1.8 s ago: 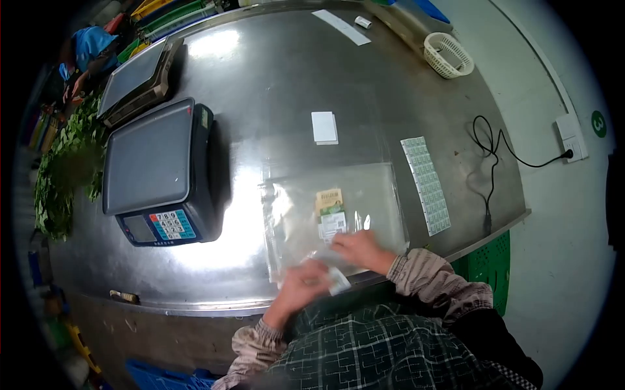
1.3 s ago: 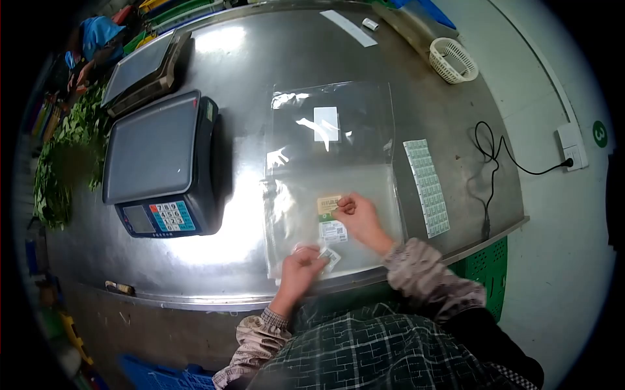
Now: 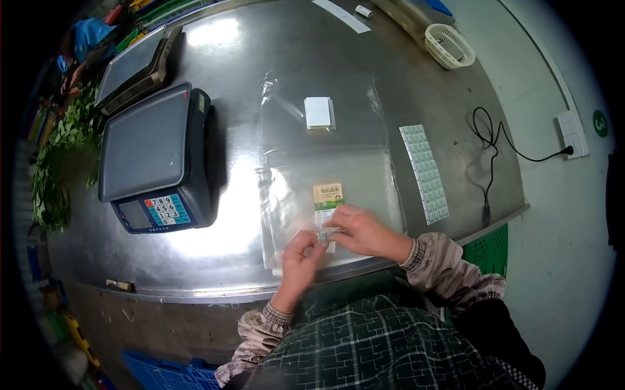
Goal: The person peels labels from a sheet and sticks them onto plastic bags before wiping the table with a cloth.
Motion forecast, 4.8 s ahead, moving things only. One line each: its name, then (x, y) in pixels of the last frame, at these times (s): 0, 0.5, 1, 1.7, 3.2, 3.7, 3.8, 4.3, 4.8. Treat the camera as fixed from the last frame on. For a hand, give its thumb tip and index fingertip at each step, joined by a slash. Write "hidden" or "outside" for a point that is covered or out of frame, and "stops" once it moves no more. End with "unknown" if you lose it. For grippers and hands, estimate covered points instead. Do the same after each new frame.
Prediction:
long green label sheet: (425, 174) (425, 174) (425, 174) (425, 174) (413, 182) (316, 220) (312, 250) (306, 280) (314, 277)
small label sheet piece: (325, 237) (328, 249) (324, 248) (324, 261) hidden hidden hidden hidden hidden
clear labeled plastic bag: hidden hidden hidden (329, 208) (318, 117) stops
left hand: (325, 245)/(322, 242) (332, 252)/(323, 251) (321, 249)/(317, 248) (323, 257)/(320, 254) (366, 216)/(360, 203) (276, 220)/(231, 190) (319, 270)/(310, 231) (309, 264)/(312, 265) (308, 254)/(315, 252)
right hand: (334, 234)/(327, 225) (337, 244)/(337, 241) (339, 208)/(351, 198) (330, 195)/(337, 189) (415, 186)/(428, 181) (361, 241)/(359, 215) (339, 265)/(327, 239) (329, 257)/(329, 239) (329, 253)/(321, 236)

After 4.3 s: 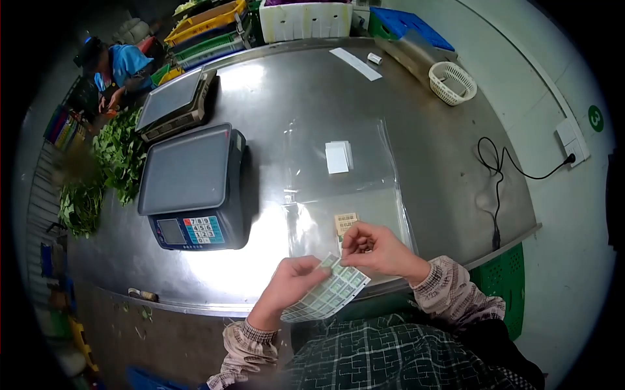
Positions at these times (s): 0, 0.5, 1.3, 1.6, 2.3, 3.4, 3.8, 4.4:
clear labeled plastic bag: hidden hidden hidden hidden hidden (348, 235) (346, 234) (335, 152)
left hand: (328, 271)/(331, 274) (328, 264)/(333, 265) (328, 263)/(336, 266) (331, 262)/(338, 265) (331, 264)/(338, 268) (331, 265)/(329, 266) (340, 264)/(341, 270) (331, 248)/(329, 262)
right hand: (344, 263)/(345, 249) (344, 261)/(338, 248) (348, 263)/(345, 255) (350, 264)/(344, 255) (348, 263)/(345, 257) (361, 231)/(368, 222) (357, 232)/(362, 235) (342, 261)/(338, 250)

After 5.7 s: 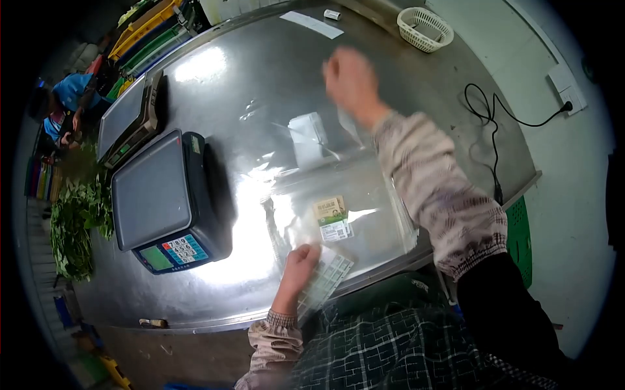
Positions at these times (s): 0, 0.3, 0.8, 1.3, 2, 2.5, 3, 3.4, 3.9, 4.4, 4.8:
long green label sheet: (323, 279) (321, 275) (321, 279) (319, 281) (325, 282) (314, 294) (312, 292) (325, 272) (327, 272) (324, 278) (324, 278)
clear labeled plastic bag: (334, 220) (318, 182) (303, 137) (303, 137) (303, 137) hidden hidden hidden hidden hidden hidden
clear labeled plastic bag: hidden hidden (332, 222) (332, 222) (331, 221) (326, 219) (298, 136) hidden hidden hidden hidden
clear labeled plastic bag: hidden hidden hidden hidden hidden hidden (336, 211) (302, 136) (302, 137) hidden hidden
left hand: (319, 247)/(322, 255) (311, 242)/(316, 253) (316, 248)/(321, 257) (314, 243)/(320, 254) (319, 248)/(322, 259) (326, 255)/(327, 263) (328, 263)/(328, 272) (323, 237)/(325, 247) (319, 238)/(325, 245) (323, 240)/(324, 249) (323, 242)/(325, 249)
right hand: (328, 67)/(333, 70) (322, 230)/(317, 213) (325, 181)/(319, 165) (336, 261)/(332, 251) (327, 214)/(334, 209) (329, 213)/(334, 214) (314, 186)/(309, 170) (329, 140)/(332, 128) (355, 256)/(359, 248) (348, 260)/(346, 254) (349, 261)/(347, 252)

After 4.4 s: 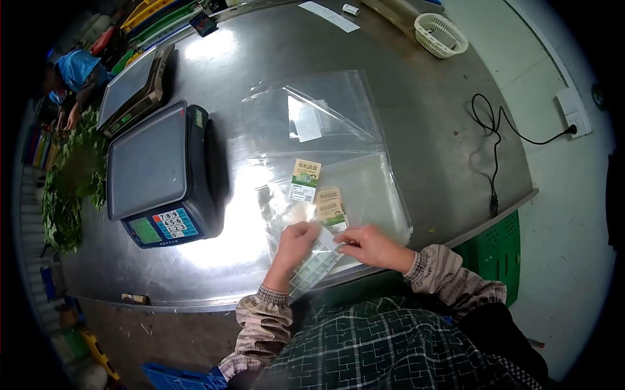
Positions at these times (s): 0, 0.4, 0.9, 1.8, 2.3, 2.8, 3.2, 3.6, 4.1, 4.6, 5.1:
long green label sheet: (315, 265) (314, 265) (317, 266) (304, 279) (305, 277) (303, 279) (311, 288) (306, 285) (298, 258) (310, 264) (309, 267)
clear labeled plastic bag: (305, 181) (305, 181) (305, 181) (310, 138) hidden hidden hidden hidden hidden hidden hidden
clear labeled plastic bag: (332, 213) (332, 213) (332, 213) (332, 213) (339, 173) (330, 141) (320, 147) (304, 120) (312, 120) stops
left hand: (317, 226)/(317, 236) (318, 229)/(318, 236) (318, 232)/(319, 235) (325, 244)/(322, 245) (325, 243)/(323, 243) (327, 246)/(324, 251) (334, 253)/(332, 253) (327, 249)/(328, 249) (292, 219)/(296, 231) (300, 225)/(305, 233) (308, 237)/(310, 232)
right hand: (341, 249)/(340, 243) (342, 250)/(341, 241) (362, 213)/(362, 201) (312, 152)/(311, 150) (344, 205)/(348, 205) (336, 237)/(342, 223) (318, 123)/(320, 124) (307, 153)/(303, 144) (360, 240)/(350, 218) (326, 226)/(324, 224) (332, 240)/(333, 237)

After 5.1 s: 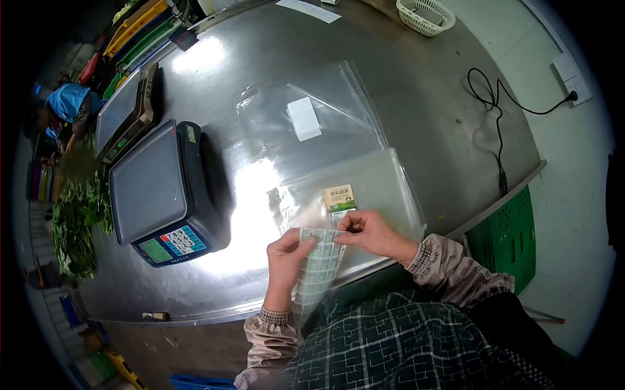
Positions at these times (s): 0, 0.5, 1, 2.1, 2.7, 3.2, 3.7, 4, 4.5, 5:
long green label sheet: (316, 271) (317, 275) (322, 274) (323, 285) (339, 281) (338, 282) (337, 282) (336, 289) (340, 281) (342, 282)
clear labeled plastic bag: (342, 209) (342, 209) (342, 209) (342, 209) (342, 209) (308, 125) (313, 124) (313, 124) hidden hidden
clear labeled plastic bag: hidden hidden hidden hidden hidden (342, 209) (342, 209) (340, 207) (321, 137) hidden
clear labeled plastic bag: hidden hidden hidden hidden hidden hidden hidden hidden (339, 211) (322, 140)
left hand: (313, 240)/(314, 235) (320, 248)/(321, 243) (327, 244)/(321, 249) (334, 259)/(325, 258) (345, 262)/(339, 256) (340, 264)/(331, 264) (340, 262)/(335, 256) (343, 274)/(330, 276) (342, 265)/(335, 264) (343, 265)/(338, 259)
right hand: (337, 241)/(338, 237) (333, 238)/(331, 234) (330, 238)/(331, 234) (349, 217)/(347, 219) (353, 217)/(362, 202) (349, 34)/(357, 36) (349, 217)/(354, 199) (345, 219)/(348, 218) (336, 202)/(339, 192) (353, 131)/(359, 126)

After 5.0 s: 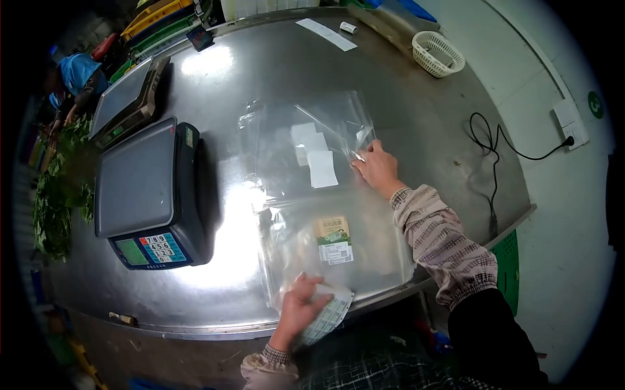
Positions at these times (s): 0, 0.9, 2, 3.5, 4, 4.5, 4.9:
long green label sheet: (327, 315) (329, 314) (330, 312) (330, 312) (331, 312) (345, 319) (337, 305)
clear labeled plastic bag: (322, 168) (324, 154) hidden hidden hidden hidden hidden
clear labeled plastic bag: (335, 242) (335, 242) (331, 190) (319, 155) hidden hidden hidden
clear labeled plastic bag: hidden hidden (336, 240) (330, 231) (318, 155) (318, 155) hidden
clear labeled plastic bag: hidden hidden hidden hidden (334, 239) (334, 216) (324, 158)
left hand: (329, 297)/(325, 291) (331, 297)/(330, 290) (330, 297)/(327, 287) (330, 298)/(326, 291) (333, 305)/(329, 297) (344, 313)/(339, 307) (336, 290)/(333, 283)
right hand: (355, 163)/(361, 159) (356, 220)/(354, 200) (354, 205)/(354, 181) (341, 242)/(342, 238) (338, 260)/(338, 247) (337, 240)/(329, 233) (305, 183)/(303, 171)

